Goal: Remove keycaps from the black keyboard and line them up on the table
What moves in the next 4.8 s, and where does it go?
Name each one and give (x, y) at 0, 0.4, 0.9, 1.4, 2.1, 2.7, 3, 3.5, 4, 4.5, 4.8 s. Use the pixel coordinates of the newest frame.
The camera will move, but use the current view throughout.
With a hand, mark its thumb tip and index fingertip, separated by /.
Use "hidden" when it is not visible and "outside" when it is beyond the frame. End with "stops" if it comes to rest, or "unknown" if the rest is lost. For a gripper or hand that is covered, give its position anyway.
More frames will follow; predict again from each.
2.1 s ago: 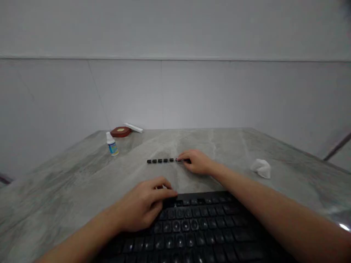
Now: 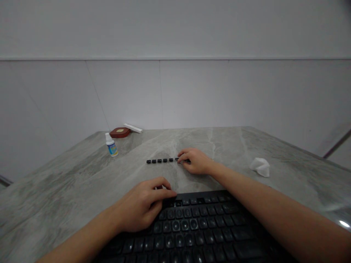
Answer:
keycap puller: (185, 161) (187, 155) (188, 157) (188, 157) (187, 157) (187, 157) (193, 152) (194, 151) (208, 149) (210, 164) (212, 174)
right hand: (185, 163)/(177, 164) (185, 158)/(183, 154) (186, 159)/(180, 154) (184, 160)/(179, 155) (184, 160)/(179, 156) (184, 160)/(179, 155) (186, 154)/(183, 152) (189, 150)/(184, 150) (200, 153)/(187, 155) (206, 197)/(191, 197) (205, 197)/(191, 198)

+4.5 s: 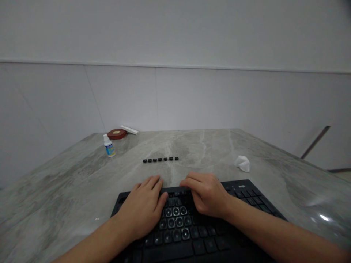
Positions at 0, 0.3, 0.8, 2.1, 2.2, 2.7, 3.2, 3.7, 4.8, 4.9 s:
keycap puller: (198, 160) (199, 168) (202, 182) (190, 195) (191, 195) (210, 177) (212, 178) (215, 181) (217, 184) (216, 184)
left hand: (168, 193)/(166, 181) (173, 216)/(182, 194) (174, 205)/(175, 209) (167, 200)/(178, 197) (167, 200)/(178, 197) (168, 199)/(179, 195) (166, 200)/(179, 191) stops
right hand: (194, 188)/(182, 189) (194, 188)/(182, 189) (178, 207)/(170, 205) (184, 195)/(192, 201) (184, 194)/(191, 199) (185, 194)/(176, 194) (185, 193)/(177, 193) (184, 194)/(178, 195) (180, 190)/(182, 197) (181, 190)/(184, 197)

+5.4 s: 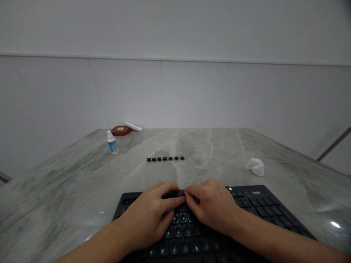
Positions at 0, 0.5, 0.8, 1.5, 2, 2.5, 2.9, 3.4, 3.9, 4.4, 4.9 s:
keycap puller: (229, 189) (229, 189) (229, 189) (229, 190) (225, 181) (224, 181) (225, 181) (225, 181) (190, 199) (190, 203) (200, 155)
black keycap: hidden hidden hidden hidden hidden hidden hidden hidden (187, 199) (187, 197) (193, 154)
left hand: (172, 208)/(191, 202) (175, 209)/(195, 200) (174, 209)/(195, 200) (174, 208)/(195, 201) (175, 209)/(195, 203) (174, 208)/(194, 199) (175, 208)/(195, 197) (175, 208)/(195, 196) (173, 205)/(186, 186) (172, 205)/(186, 190) (173, 204)/(186, 192)
right hand: (188, 194)/(192, 203) (189, 195)/(192, 203) (188, 195)/(190, 203) (188, 194)/(192, 205) (190, 203)/(188, 204) (190, 201)/(186, 201) (189, 200)/(187, 204) (190, 201)/(186, 200) (187, 209)/(181, 194) (189, 202)/(185, 198) (192, 158)/(192, 159)

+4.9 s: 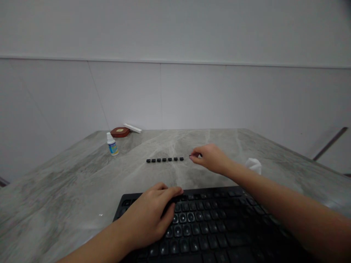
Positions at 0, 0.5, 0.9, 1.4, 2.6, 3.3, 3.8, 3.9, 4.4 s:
keycap puller: (199, 156) (195, 155) (193, 158) (193, 157) (198, 150) (194, 194) (197, 190) (198, 190) (217, 175)
left hand: (173, 205)/(185, 192) (173, 205)/(185, 193) (173, 204)/(185, 192) (173, 205)/(185, 192) (173, 205)/(186, 193) (174, 207)/(185, 207) stops
right hand: (191, 159)/(190, 160) (190, 157)/(189, 158) (188, 160)/(187, 160) (188, 160)/(186, 159) (189, 151)/(193, 156) (191, 189)/(193, 193) (196, 191)/(191, 191) (196, 192)/(190, 192) (194, 199)/(188, 200)

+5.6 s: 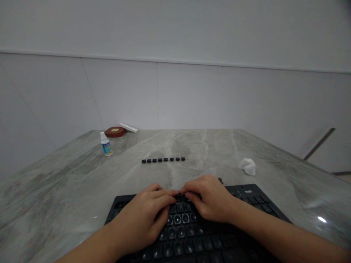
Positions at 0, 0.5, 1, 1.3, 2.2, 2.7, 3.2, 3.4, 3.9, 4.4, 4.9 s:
left hand: (167, 208)/(181, 206) (167, 210)/(182, 205) (166, 212)/(184, 203) stops
right hand: (189, 196)/(182, 198) (191, 198)/(179, 195) (190, 197)/(184, 198) (189, 196)/(184, 197) (192, 197)/(183, 198) (192, 198)/(183, 199) (192, 200)/(187, 202) (191, 200)/(189, 204) (191, 201)/(192, 207) (189, 199)/(191, 205) (192, 200)/(190, 204)

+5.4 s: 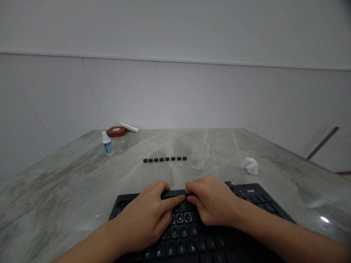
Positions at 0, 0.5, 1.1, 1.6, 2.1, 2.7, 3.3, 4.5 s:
keycap puller: (228, 184) (231, 187) (227, 182) (224, 180) (223, 179) (223, 180) (224, 177) (223, 177)
right hand: (192, 199)/(196, 200) (191, 199)/(196, 203) (193, 202)/(195, 205) (192, 199)/(189, 199) (193, 199)/(189, 199) (193, 199)/(186, 199) stops

